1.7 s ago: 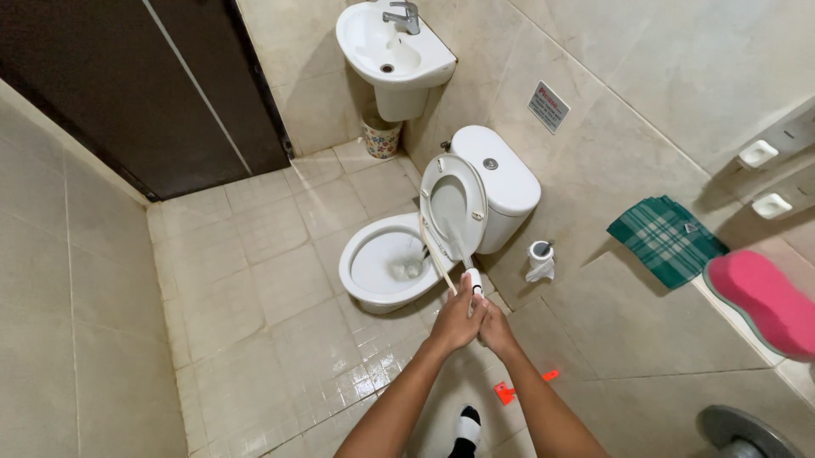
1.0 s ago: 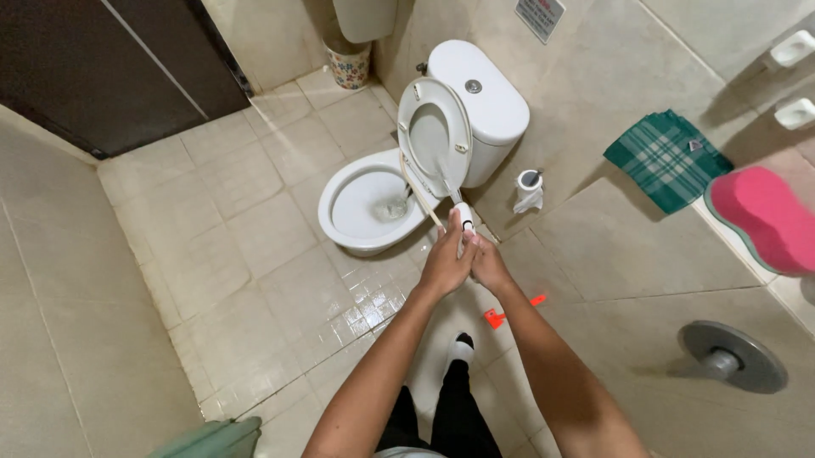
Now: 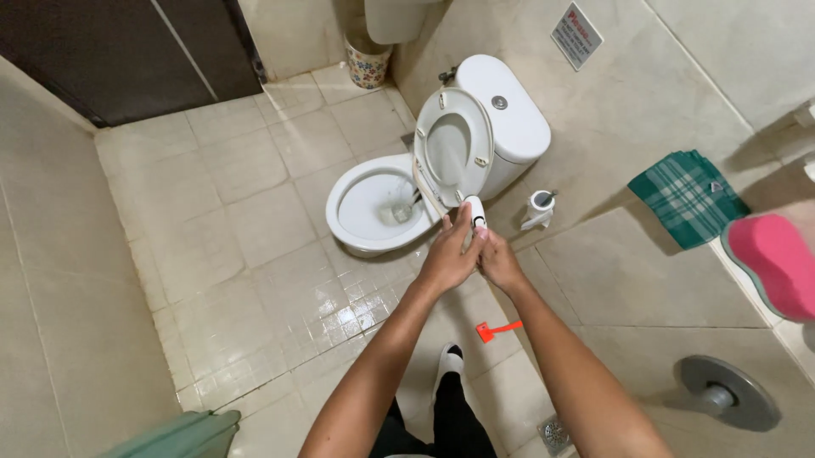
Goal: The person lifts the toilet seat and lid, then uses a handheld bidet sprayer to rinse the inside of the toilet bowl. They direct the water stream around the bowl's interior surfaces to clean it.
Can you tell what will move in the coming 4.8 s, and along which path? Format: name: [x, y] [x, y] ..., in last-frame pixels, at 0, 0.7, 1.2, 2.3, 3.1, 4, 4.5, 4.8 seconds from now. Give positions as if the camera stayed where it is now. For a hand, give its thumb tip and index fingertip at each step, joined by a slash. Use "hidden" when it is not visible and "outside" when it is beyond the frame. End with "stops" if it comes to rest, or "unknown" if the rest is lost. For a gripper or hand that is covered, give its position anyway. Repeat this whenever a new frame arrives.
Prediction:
white handheld bidet sprayer: [478, 218] [485, 229] [495, 236] [494, 235] [508, 233] [489, 221] [459, 223] [436, 231]
left hand: [484, 232]/[467, 201] [495, 244]/[473, 216] [510, 254]/[485, 223] [509, 252]/[484, 224] [530, 246]/[501, 222] [507, 232]/[475, 213] [480, 236]/[444, 218] [458, 242]/[419, 229]
right hand: [480, 231]/[469, 239] [486, 239]/[477, 251] [493, 245]/[486, 257] [492, 246]/[483, 256] [502, 247]/[492, 251] [492, 230]/[483, 237] [463, 232]/[459, 238] [444, 238]/[436, 241]

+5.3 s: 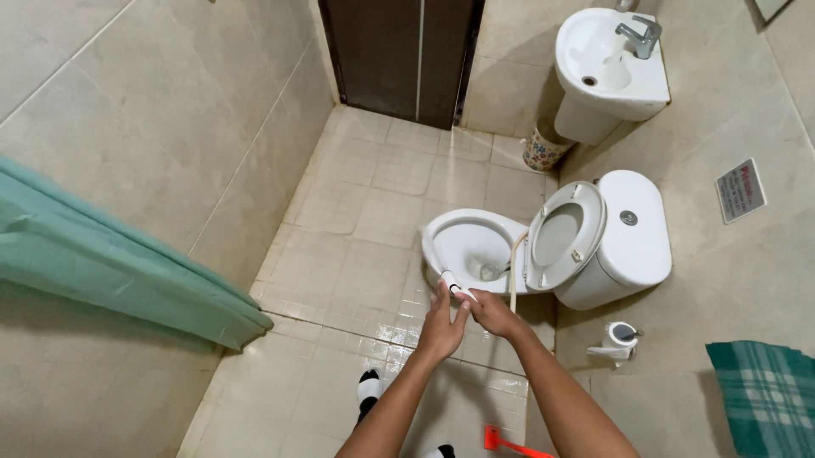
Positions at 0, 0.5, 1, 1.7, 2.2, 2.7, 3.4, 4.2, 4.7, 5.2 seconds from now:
white handheld bidet sprayer: [455, 286] [466, 301] [504, 322] [550, 337] [522, 323] [481, 315] [481, 317] [450, 297] [442, 298] [448, 300]
left hand: [468, 304]/[440, 279] [477, 318]/[451, 293] [515, 340]/[490, 311] [561, 358]/[535, 321] [531, 343]/[509, 310] [487, 330]/[470, 303] [482, 334]/[470, 303] [449, 311]/[441, 285] [441, 311]/[432, 287] [448, 313]/[442, 285]
right hand: [460, 296]/[460, 305] [469, 309]/[467, 314] [508, 332]/[504, 333] [551, 348]/[546, 346] [525, 336]/[521, 331] [480, 324]/[484, 329] [476, 326]/[482, 328] [444, 306]/[453, 308] [439, 311]/[447, 298] [447, 312]/[455, 300]

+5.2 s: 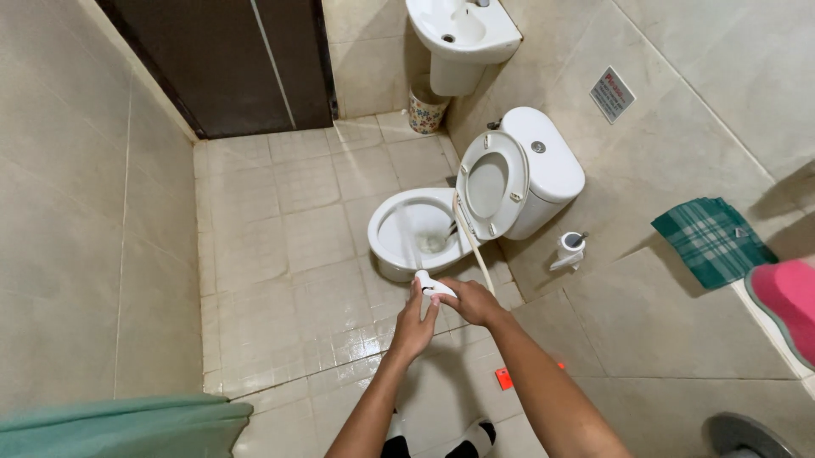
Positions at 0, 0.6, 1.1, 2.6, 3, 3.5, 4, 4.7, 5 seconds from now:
white handheld bidet sprayer: [429, 286] [466, 275] [504, 272] [559, 225] [555, 233] [536, 249] [531, 245] [496, 261] [487, 259]
left hand: [437, 299]/[416, 276] [475, 288]/[451, 266] [519, 284]/[490, 260] [593, 245]/[568, 215] [582, 250]/[556, 223] [558, 264]/[532, 237] [549, 263]/[528, 234] [506, 279]/[491, 247] [496, 275]/[482, 245]
right hand: [435, 298]/[434, 283] [473, 288]/[471, 276] [510, 284]/[508, 269] [562, 238]/[544, 227] [558, 246]/[543, 234] [538, 266]/[534, 251] [531, 265]/[527, 250] [494, 276]/[490, 278] [489, 276]/[482, 274]

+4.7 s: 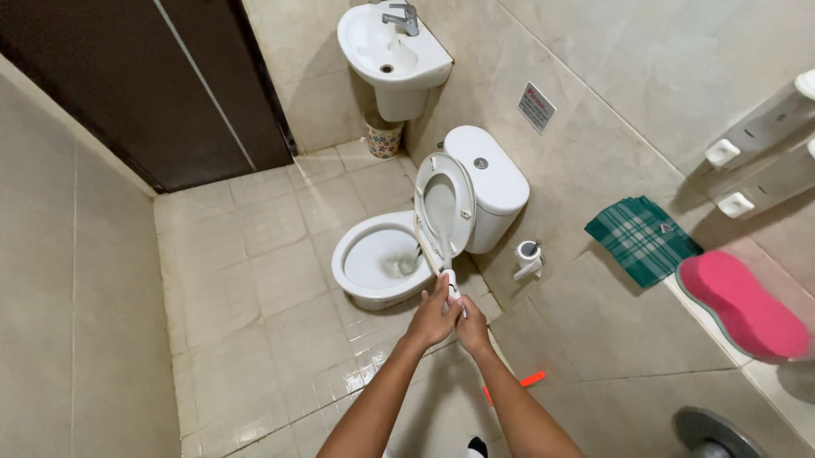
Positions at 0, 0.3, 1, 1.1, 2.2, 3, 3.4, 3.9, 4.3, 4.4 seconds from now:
white handheld bidet sprayer: [452, 285] [443, 284] [433, 279] [436, 276] [460, 252] [460, 271] [451, 286] [434, 293] [409, 298] [408, 300]
left hand: [461, 302]/[444, 272] [450, 300]/[436, 271] [439, 294]/[422, 267] [442, 292]/[424, 266] [473, 264]/[448, 244] [470, 284]/[450, 261] [458, 300]/[440, 274] [439, 309]/[424, 281] [416, 315]/[398, 288] [414, 315]/[395, 289]
right hand: [453, 300]/[451, 301] [448, 300]/[442, 298] [438, 295]/[433, 288] [442, 293]/[437, 284] [467, 266]/[460, 263] [463, 284]/[460, 283] [451, 299]/[451, 300] [438, 307]/[437, 304] [412, 312]/[416, 311] [410, 313]/[415, 313]

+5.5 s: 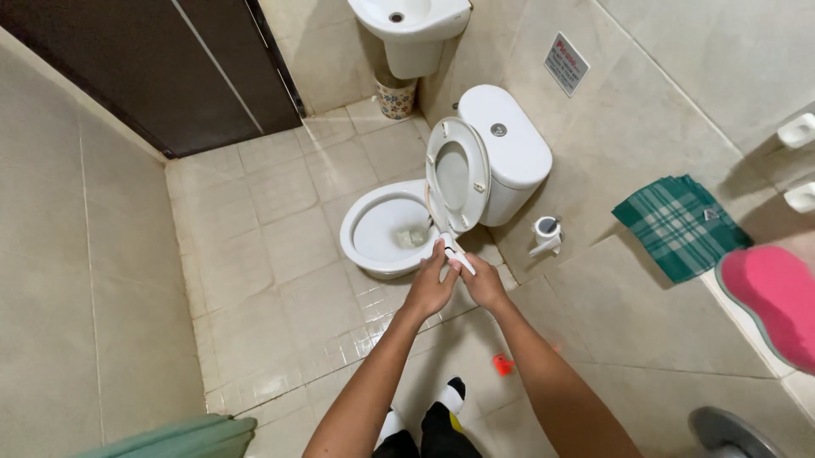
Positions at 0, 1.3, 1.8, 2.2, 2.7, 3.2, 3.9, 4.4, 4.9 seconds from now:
white handheld bidet sprayer: [452, 248] [482, 208] [482, 219] [481, 218] [462, 230] [453, 239] [453, 225] [439, 226] [438, 249]
left hand: [458, 266]/[439, 238] [495, 223]/[474, 196] [493, 234]/[474, 208] [492, 234]/[475, 205] [467, 244]/[454, 219] [453, 251]/[445, 226] [450, 237]/[447, 211] [434, 236]/[435, 211] [435, 259]/[433, 234]
right hand: [454, 263]/[455, 261] [488, 223]/[480, 220] [485, 234]/[480, 230] [483, 233]/[476, 228] [463, 244]/[459, 247] [454, 250]/[452, 266] [454, 236]/[446, 248] [441, 236]/[434, 239] [437, 258]/[429, 268]

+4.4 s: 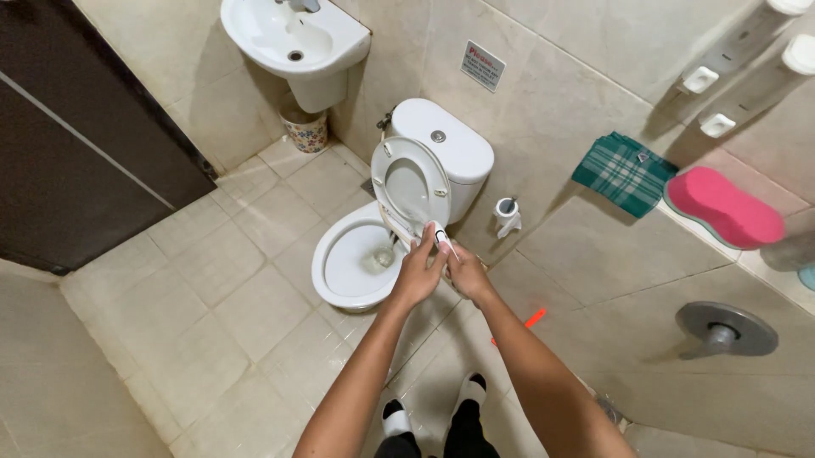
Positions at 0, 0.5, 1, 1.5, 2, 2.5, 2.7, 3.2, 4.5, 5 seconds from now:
white handheld bidet sprayer: [441, 237] [444, 258] [437, 258] [427, 253] [430, 244] [419, 245] [412, 250] [400, 269] [440, 300] [472, 281]
left hand: [446, 247]/[432, 224] [450, 268]/[435, 246] [444, 274]/[425, 248] [440, 266]/[414, 244] [448, 255]/[415, 241] [438, 252]/[402, 243] [433, 257]/[395, 250] [422, 278]/[383, 272] [462, 315]/[425, 302] [492, 291]/[454, 282]
right hand: [445, 245]/[436, 251] [446, 267]/[439, 279] [441, 269]/[440, 273] [435, 262]/[433, 259] [438, 250]/[433, 251] [427, 250]/[424, 251] [420, 255]/[419, 256] [407, 274]/[411, 275] [450, 305]/[452, 301] [481, 286]/[485, 283]

